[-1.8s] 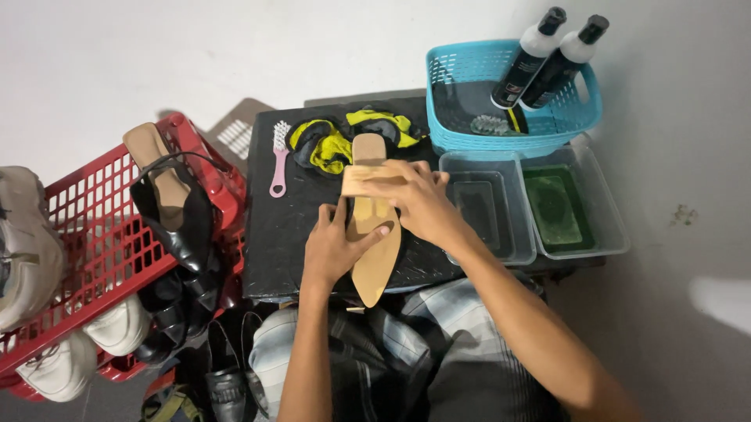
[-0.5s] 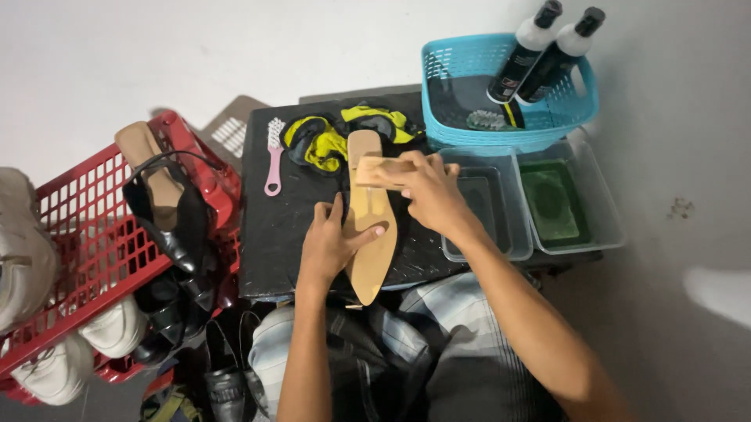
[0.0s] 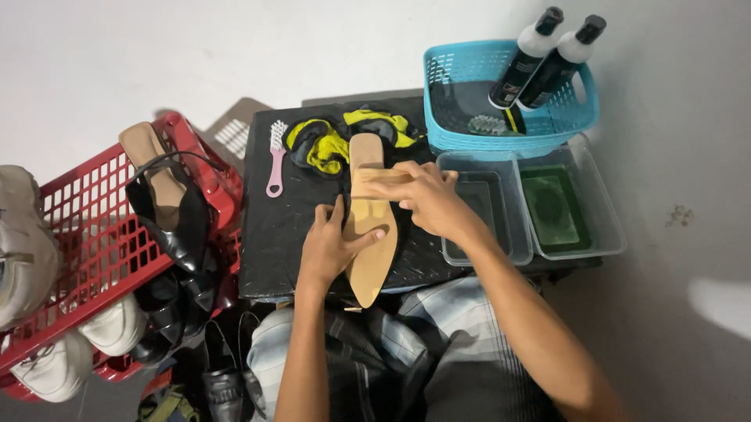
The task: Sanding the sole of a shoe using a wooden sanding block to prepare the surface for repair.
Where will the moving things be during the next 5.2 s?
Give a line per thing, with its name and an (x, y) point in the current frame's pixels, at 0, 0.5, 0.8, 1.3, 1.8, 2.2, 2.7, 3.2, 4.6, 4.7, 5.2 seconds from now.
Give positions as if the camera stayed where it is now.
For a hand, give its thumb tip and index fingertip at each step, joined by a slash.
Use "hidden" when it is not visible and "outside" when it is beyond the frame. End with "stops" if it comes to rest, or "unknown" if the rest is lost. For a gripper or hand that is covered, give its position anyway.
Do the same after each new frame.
left hand: (386, 236)/(341, 198) (386, 236)/(340, 198) (387, 235)/(342, 198) (399, 235)/(342, 201) (401, 226)/(342, 195) (398, 239)/(350, 175) (404, 229)/(336, 164) (404, 231)/(342, 170) (399, 229)/(350, 182) stops
right hand: (406, 204)/(388, 183) (401, 206)/(389, 186) (395, 201)/(384, 169) (396, 215)/(381, 187) (396, 208)/(389, 190) (412, 206)/(395, 184) (412, 204)/(390, 179) (408, 202)/(383, 178) (409, 204)/(394, 176) (413, 205)/(387, 185) (408, 197)/(391, 172)

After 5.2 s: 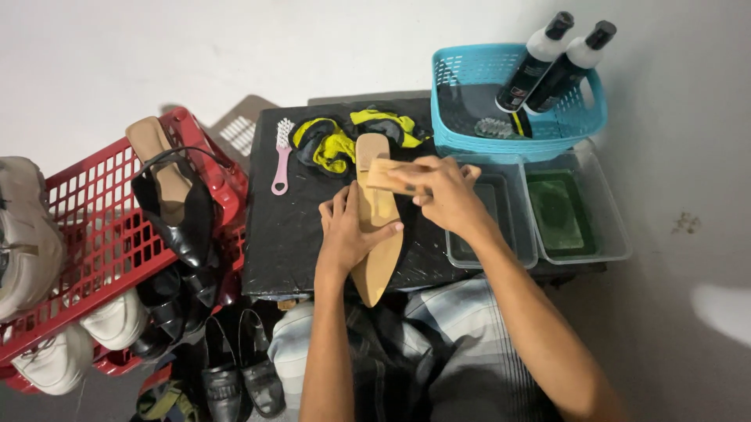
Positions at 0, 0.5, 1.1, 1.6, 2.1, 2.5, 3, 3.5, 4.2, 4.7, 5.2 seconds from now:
right hand: (412, 198)/(395, 173) (409, 207)/(385, 183) (412, 200)/(389, 177) (414, 199)/(395, 182) (419, 201)/(406, 173) (410, 210)/(394, 183) (409, 205)/(398, 180) (411, 207)/(396, 196) (412, 214)/(388, 189) (424, 208)/(399, 186) (428, 193)/(396, 174)

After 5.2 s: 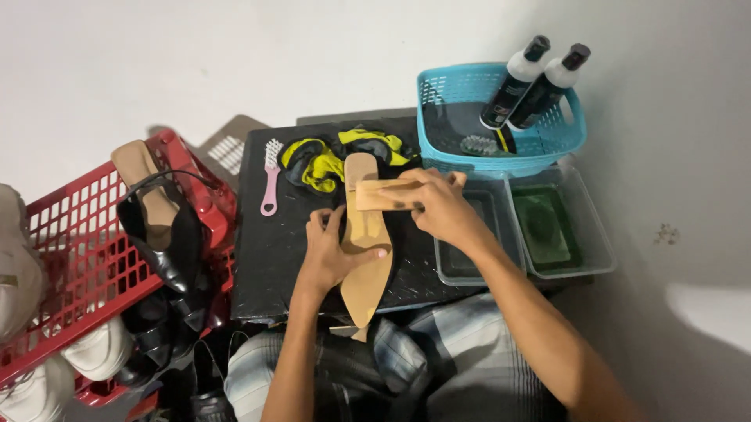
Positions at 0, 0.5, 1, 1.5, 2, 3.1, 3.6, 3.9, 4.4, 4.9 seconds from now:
right hand: (416, 211)/(384, 193) (402, 229)/(381, 201) (409, 216)/(380, 195) (407, 224)/(378, 203) (412, 219)/(387, 197) stops

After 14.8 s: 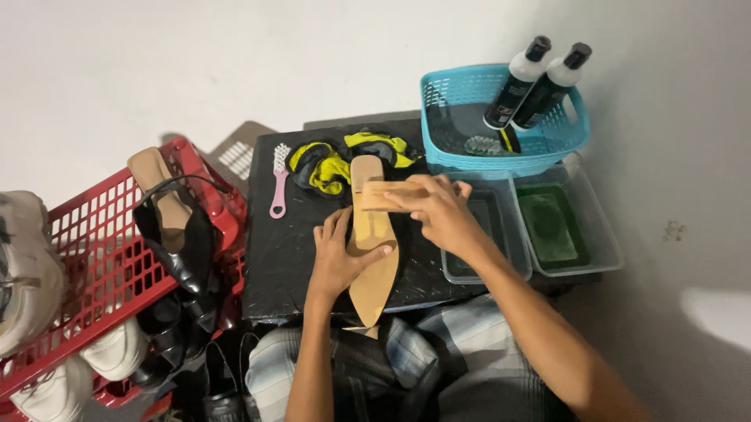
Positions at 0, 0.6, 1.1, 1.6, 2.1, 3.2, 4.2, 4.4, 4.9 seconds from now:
wooden sanding block: (390, 196) (389, 197) (383, 207) (391, 196) (392, 196) (388, 196) (378, 197) (376, 199) (375, 207)
right hand: (416, 219)/(392, 201) (414, 220)/(388, 196) (412, 224)/(384, 209) (421, 215)/(392, 200) (419, 219)/(392, 202) (411, 217)/(389, 197) (399, 222)/(381, 201) (396, 224)/(380, 205) (396, 225)/(379, 210)

